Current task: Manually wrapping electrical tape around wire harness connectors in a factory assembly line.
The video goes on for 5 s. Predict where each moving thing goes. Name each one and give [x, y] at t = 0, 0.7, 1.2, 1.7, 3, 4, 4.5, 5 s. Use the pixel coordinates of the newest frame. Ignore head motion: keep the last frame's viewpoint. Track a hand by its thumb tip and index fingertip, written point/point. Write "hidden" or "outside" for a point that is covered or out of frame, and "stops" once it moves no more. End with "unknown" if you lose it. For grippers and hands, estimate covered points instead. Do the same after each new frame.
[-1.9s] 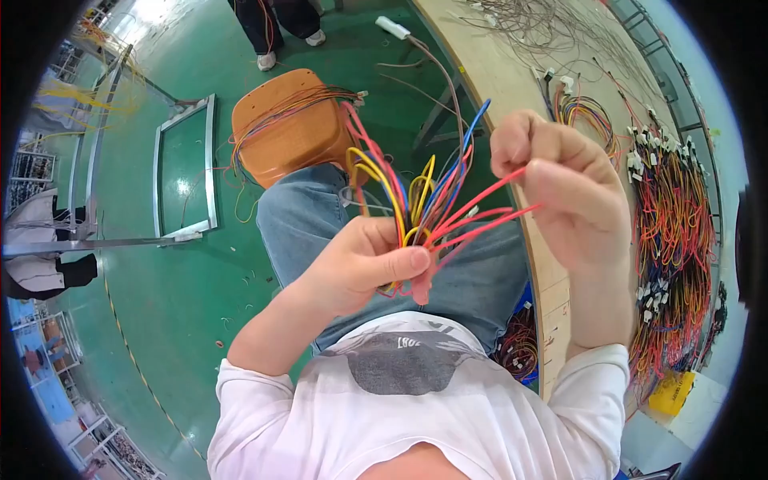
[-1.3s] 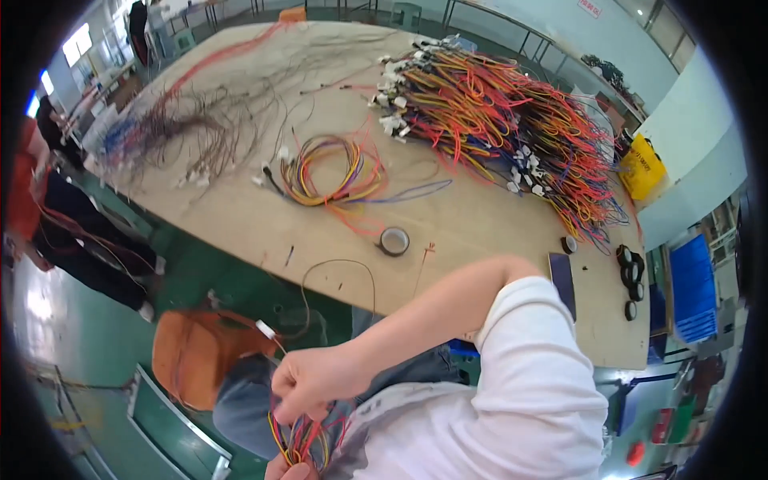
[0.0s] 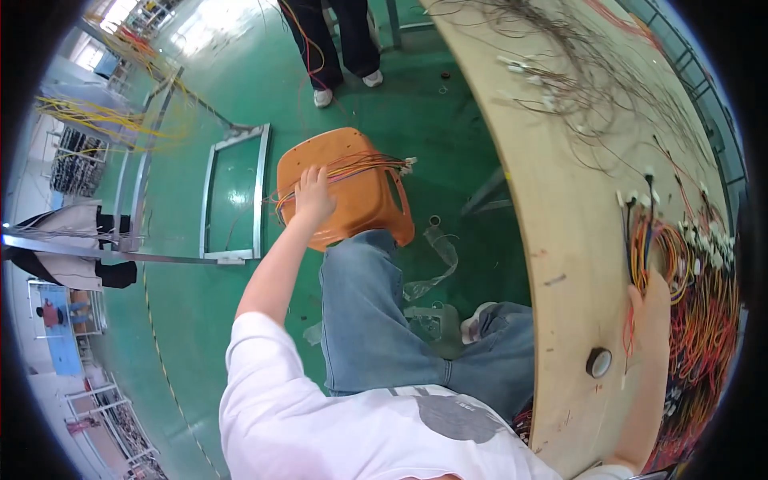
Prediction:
multicolored wire harness with white connectors: [336, 174] [350, 216] [414, 368] [425, 363] [386, 419] [422, 331] [409, 337] [400, 340]
black electrical tape roll: [598, 362] [598, 362] [598, 362] [598, 362] [598, 362] [594, 369] [565, 387] [560, 404]
left hand: [332, 196]/[324, 166] [341, 225]/[338, 232] [398, 413]/[404, 415] [421, 405]/[424, 407] [424, 349]/[421, 361] [541, 373]/[546, 367] [543, 389]/[546, 381] [552, 366]/[546, 365]
right hand: [637, 292]/[646, 271] [506, 341]/[511, 308] [494, 309]/[448, 337] [503, 360]/[491, 337] outside [577, 388]/[594, 374] [548, 406]/[565, 394] [563, 384]/[558, 392]

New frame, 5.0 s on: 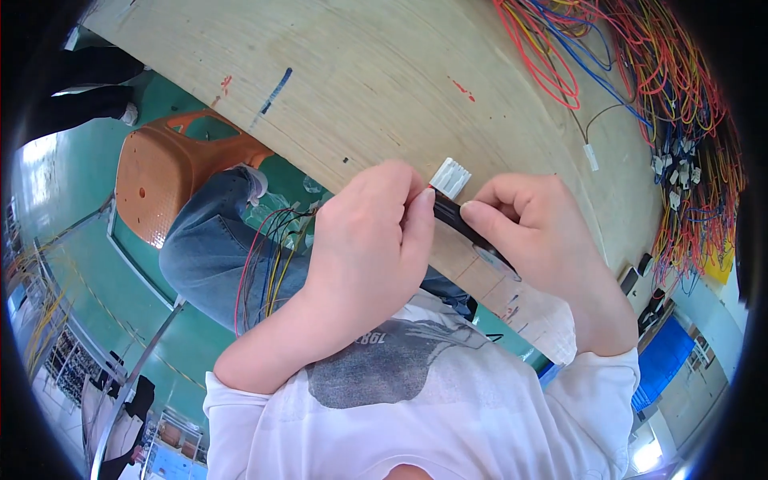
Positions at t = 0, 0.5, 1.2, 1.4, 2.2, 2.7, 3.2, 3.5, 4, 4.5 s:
multicolored wire harness with white connectors: [276, 270] [282, 262] [285, 263] [284, 263] [397, 267] [364, 315] [355, 356] [340, 371] [339, 381] [356, 363]
black electrical tape roll: [490, 250] [483, 248] [486, 250] [485, 252] [492, 254] [421, 261] [382, 273] [366, 278] [357, 305] [343, 296]
left hand: [424, 199]/[410, 205] [423, 195]/[410, 199] [422, 187]/[408, 188] [425, 186]/[411, 186] [412, 201]/[408, 208] [382, 259]/[367, 265] [370, 303]/[371, 269] [350, 290]/[409, 282] [332, 299]/[400, 301] [310, 295]/[345, 246]
right hand: [475, 212]/[482, 224] [465, 213]/[474, 225] [467, 206]/[471, 218] [468, 206]/[473, 218] [475, 238]/[482, 232] [445, 269]/[422, 242] [393, 316]/[376, 290] [378, 348]/[368, 305] [381, 401]/[365, 374] [410, 398]/[395, 387]

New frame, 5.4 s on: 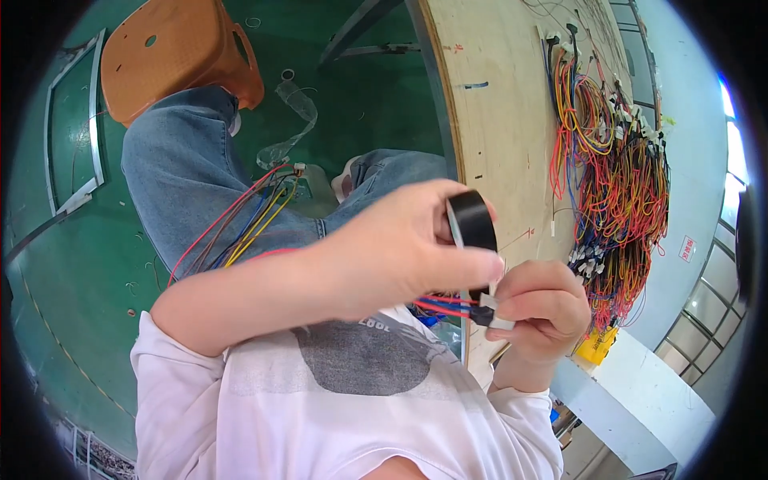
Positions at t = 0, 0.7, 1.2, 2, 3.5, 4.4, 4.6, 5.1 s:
multicolored wire harness with white connectors: [442, 306] [293, 186] [318, 226] [333, 220] [403, 215] [383, 272] [387, 270] [461, 265]
black electrical tape roll: [472, 230] [494, 252] hidden hidden [434, 232] [452, 179] [465, 273] [454, 324]
left hand: [499, 276]/[499, 225] [483, 318]/[507, 226] [410, 300]/[450, 289] [381, 279]/[421, 271] [428, 247]/[425, 164] [506, 246]/[461, 183] [454, 334]/[476, 214] [458, 289]/[439, 275]
right hand: [480, 339]/[503, 309] [465, 296]/[475, 277] [461, 245]/[454, 241] [476, 218]/[464, 220] [472, 216]/[471, 200] [485, 249]/[476, 237] [490, 238]/[480, 227] [475, 272]/[487, 242]

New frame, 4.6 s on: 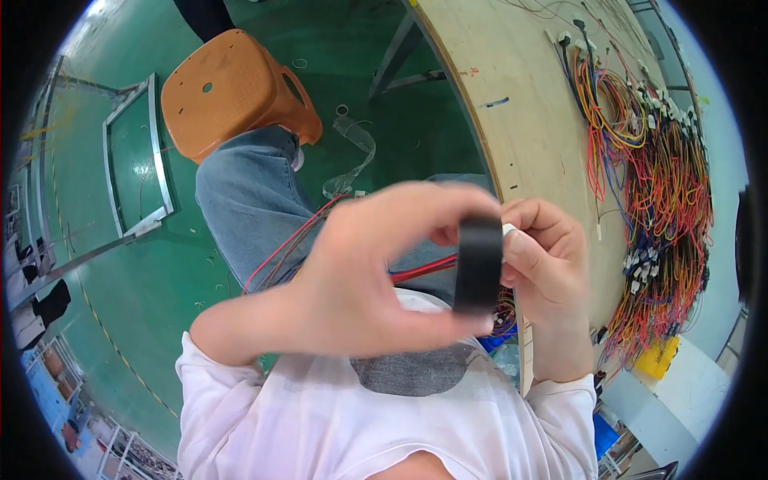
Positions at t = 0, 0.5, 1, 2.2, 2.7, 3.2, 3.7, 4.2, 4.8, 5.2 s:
multicolored wire harness with white connectors: [420, 270] [479, 261] [477, 241] [429, 247] [428, 282] [484, 251] [436, 242] [285, 279] [436, 279] [282, 266]
black electrical tape roll: [479, 265] [475, 314] [479, 304] [446, 207] [445, 202] [471, 308] [459, 225] [455, 221] [479, 291] [453, 209]
left hand: [474, 322]/[484, 214] [473, 279]/[462, 272] [472, 260]/[464, 248] [447, 250]/[423, 197] [478, 220]/[474, 190] [458, 246]/[462, 231] [458, 262]/[446, 215] [468, 252]/[470, 211] [472, 297]/[452, 261] [474, 245]/[479, 215]
right hand: [507, 236]/[500, 228] [495, 267]/[501, 239] [500, 247]/[504, 221] [493, 251]/[494, 228] [501, 271]/[498, 251] [507, 259]/[512, 237] [499, 233]/[493, 214] [466, 279]/[492, 261] [487, 257]/[499, 254] [483, 255]/[498, 244]

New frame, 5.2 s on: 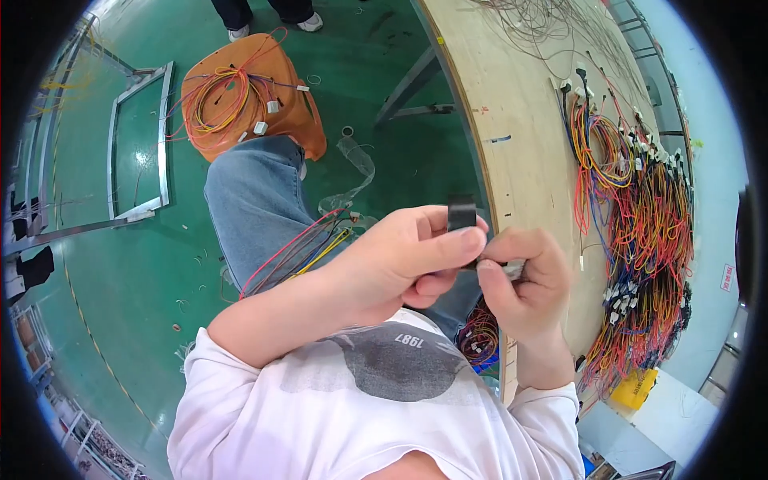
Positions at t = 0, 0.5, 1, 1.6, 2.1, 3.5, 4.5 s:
multicolored wire harness with white connectors: [300, 258] [438, 272] [475, 287] [429, 271] [472, 254] [462, 251] [450, 243]
black electrical tape roll: [462, 223] [467, 251] [449, 329] [440, 241] [450, 317] [430, 276] [419, 284]
left hand: [480, 251]/[481, 233] [474, 298]/[479, 227] [457, 310]/[467, 254] [460, 294]/[452, 225] [367, 251]/[448, 243] [429, 266]/[420, 233] [423, 261]/[412, 227]
right hand: [484, 266]/[497, 256] [495, 276]/[504, 271] [515, 275]/[523, 277] [453, 271]/[466, 258] [479, 244]/[498, 241] [428, 273]/[450, 266] [421, 254]/[439, 249]

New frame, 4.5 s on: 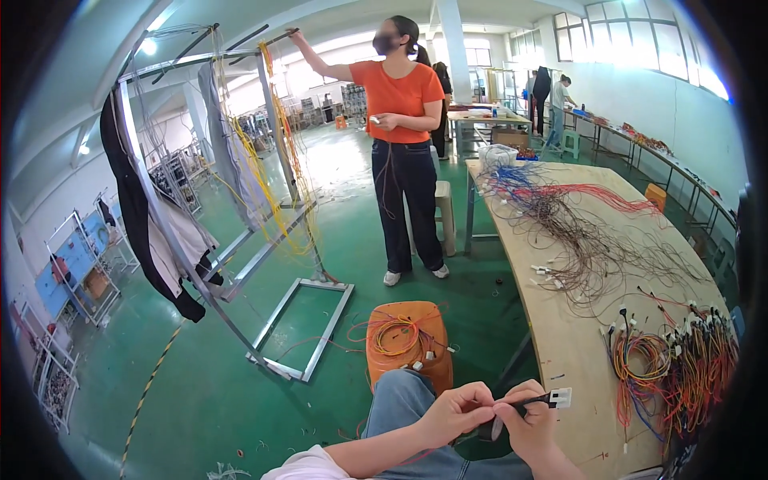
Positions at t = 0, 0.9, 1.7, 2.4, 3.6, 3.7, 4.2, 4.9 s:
multicolored wire harness with white connectors: [510, 406] [495, 424] [496, 416] [487, 415] [486, 422] [485, 425] [489, 408] [484, 410]
black electrical tape roll: [493, 427] [501, 412] [488, 429] [473, 425] [490, 415] [481, 410] [477, 403] [465, 399]
left hand: [497, 413]/[495, 401] [500, 437]/[497, 400] [489, 423]/[485, 414] [457, 418]/[472, 407] [489, 437]/[481, 405] [487, 434]/[483, 404] [455, 428]/[456, 421] [460, 406]/[476, 402]
right hand: [497, 409]/[504, 405] [509, 417]/[514, 416] [494, 419]/[501, 413] [499, 416]/[508, 418] [503, 413]/[513, 419] [501, 416]/[511, 420] [515, 399]/[519, 409] [476, 413]/[485, 412]

